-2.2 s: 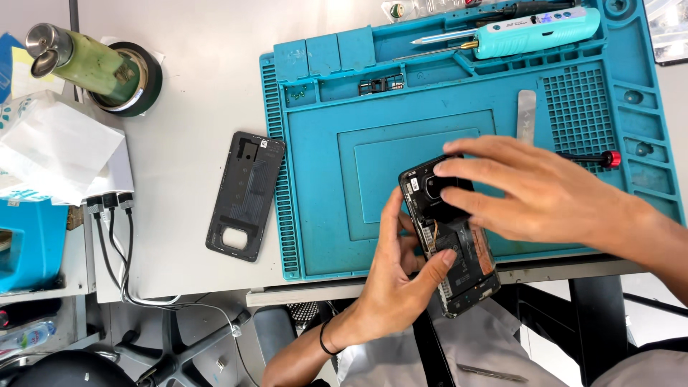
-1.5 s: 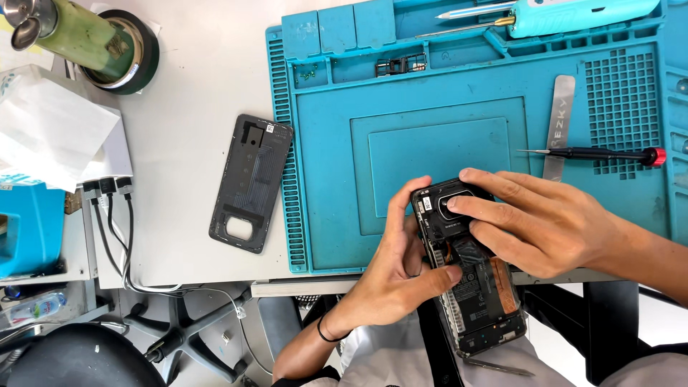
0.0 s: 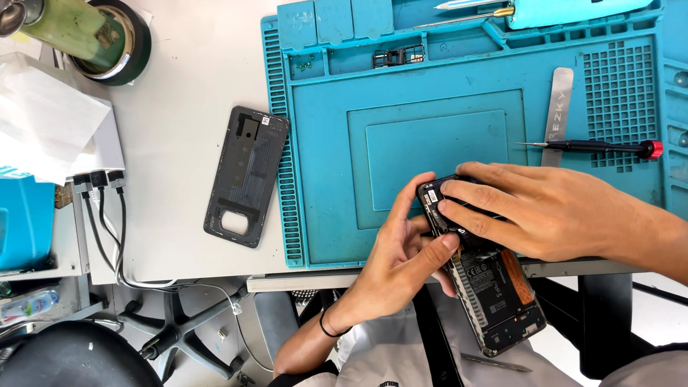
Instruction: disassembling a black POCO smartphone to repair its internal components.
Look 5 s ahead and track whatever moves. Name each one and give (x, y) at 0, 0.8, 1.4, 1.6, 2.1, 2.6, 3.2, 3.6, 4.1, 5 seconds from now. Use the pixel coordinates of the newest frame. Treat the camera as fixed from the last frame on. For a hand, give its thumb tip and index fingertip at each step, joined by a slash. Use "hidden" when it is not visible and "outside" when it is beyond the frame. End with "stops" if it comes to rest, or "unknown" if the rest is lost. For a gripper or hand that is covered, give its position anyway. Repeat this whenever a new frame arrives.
black smartphone with exposed internals: (482, 266) (483, 267) (483, 265) (486, 264) (481, 258) (404, 206) (406, 197) stops
black motherboard cover with camera lens: (460, 211) (461, 214) (464, 214) (467, 212) (473, 214) (458, 192) (464, 195) (461, 189) (448, 146) (431, 138)
left hand: (453, 241)/(437, 174) (457, 243)/(437, 174) (459, 246)/(435, 173) (462, 246)/(438, 174) (459, 242)/(443, 167) (436, 166)/(459, 161) (438, 196)/(441, 168) (427, 248)/(421, 135) (428, 242)/(405, 149) (427, 239)/(427, 187)
right hand: (477, 218)/(452, 202) (467, 224)/(452, 206) (469, 219)/(452, 204) (466, 217)/(454, 203) (477, 223)/(461, 189) (479, 228)/(459, 180) (470, 229)/(476, 195) (480, 213)/(477, 179) (479, 132)/(466, 124) (444, 105)/(445, 94)

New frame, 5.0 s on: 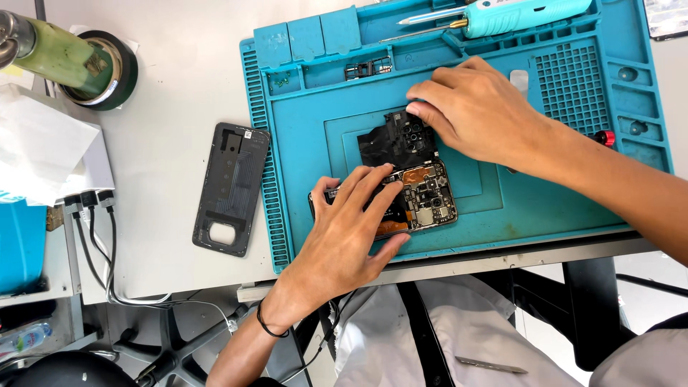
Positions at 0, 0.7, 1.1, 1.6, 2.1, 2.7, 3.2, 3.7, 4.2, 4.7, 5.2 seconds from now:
black smartphone with exposed internals: (384, 202) (383, 207) (395, 206) (398, 208) (397, 208) (396, 208) (394, 209) (392, 211) (389, 211) (390, 210) (396, 208)
black motherboard cover with camera lens: (400, 141) (399, 145) (399, 145) (399, 148) (442, 90) (450, 98) (454, 94) stops
black precision screwdriver with red cap: (598, 138) (598, 138) (547, 134) (560, 117) stops
left hand: (405, 236)/(399, 186) (381, 243)/(356, 194) (390, 243)/(378, 201) (395, 246)/(378, 202) (395, 247)/(374, 197) (392, 247)/(366, 193) stops
right hand: (412, 111)/(413, 100) (459, 192)/(446, 175) (468, 185)/(457, 148) (415, 149)/(408, 93) (475, 77)/(468, 74) (488, 107)/(481, 74) (436, 193)/(414, 186) (437, 185)/(400, 183) (422, 190)/(426, 195) (423, 189)/(442, 208) (460, 174)/(459, 173)

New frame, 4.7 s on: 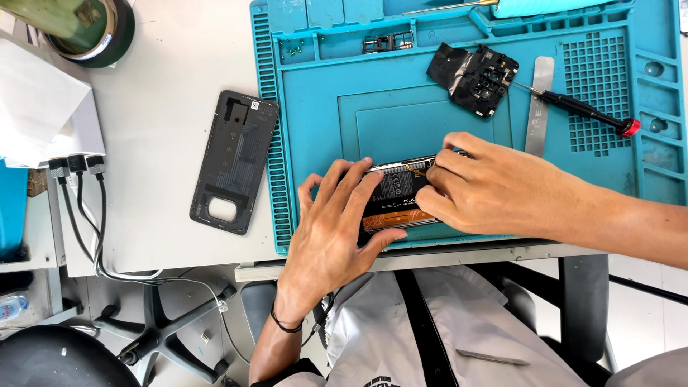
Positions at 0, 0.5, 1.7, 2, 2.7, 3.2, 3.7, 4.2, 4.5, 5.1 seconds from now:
black smartphone with exposed internals: (403, 193) (410, 191) (414, 192) (407, 193) (442, 175) (445, 157) (451, 141) (440, 124) stops
left hand: (406, 232)/(379, 175) (406, 232)/(379, 176) (413, 235)/(390, 167) (395, 231)/(365, 165) (421, 219)/(412, 204) (445, 218)/(504, 231) (504, 237)/(545, 236) (528, 291)/(510, 287) (511, 281)/(508, 279) (502, 280)/(516, 271)
right hand: (438, 174)/(456, 194) (481, 159)/(482, 157) (459, 192)/(444, 180) (455, 198)/(439, 184) (465, 225)/(451, 201) (479, 145)/(451, 168) (480, 108)/(407, 127) (474, 86)/(391, 108) (480, 79)/(394, 106) (479, 80)/(391, 99)

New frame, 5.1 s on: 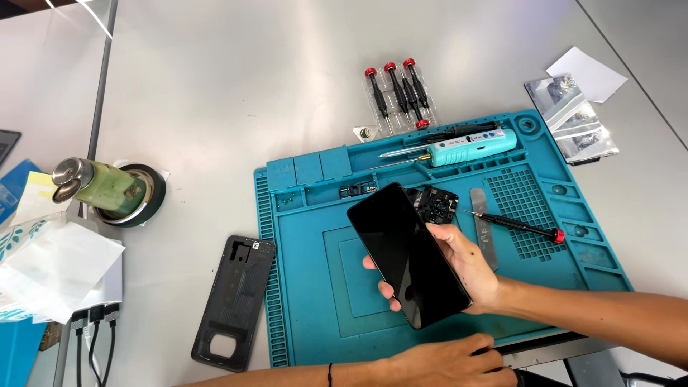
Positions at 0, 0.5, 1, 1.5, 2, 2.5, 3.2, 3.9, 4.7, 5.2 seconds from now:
black smartphone with exposed internals: (409, 255) (410, 255) (408, 252) (408, 253) (408, 253) (407, 254) (407, 254) (407, 255) (397, 264) (398, 268)
left hand: outside/(514, 384) outside/(516, 384) outside/(510, 386) outside outside outside outside outside outside outside
right hand: (426, 224)/(366, 239) (427, 223)/(368, 239) (424, 222)/(367, 240) (424, 223)/(366, 241) (424, 223)/(366, 241) (424, 223)/(366, 243) (424, 223)/(367, 244) (424, 224)/(368, 248) (401, 313)/(403, 255) (404, 316)/(393, 272)

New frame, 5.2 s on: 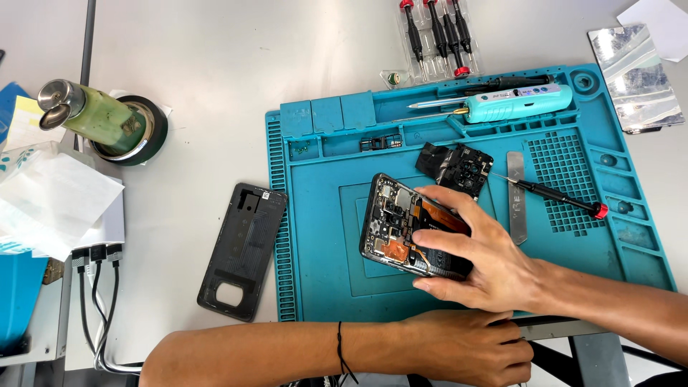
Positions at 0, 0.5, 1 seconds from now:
black smartphone with exposed internals: (423, 232) (426, 237) (448, 207)
left hand: (515, 361)/(506, 361) (513, 359)/(506, 361) (508, 374)/(511, 370)
right hand: (423, 283)/(418, 237) (427, 289)/(415, 245) (454, 232)/(427, 179)

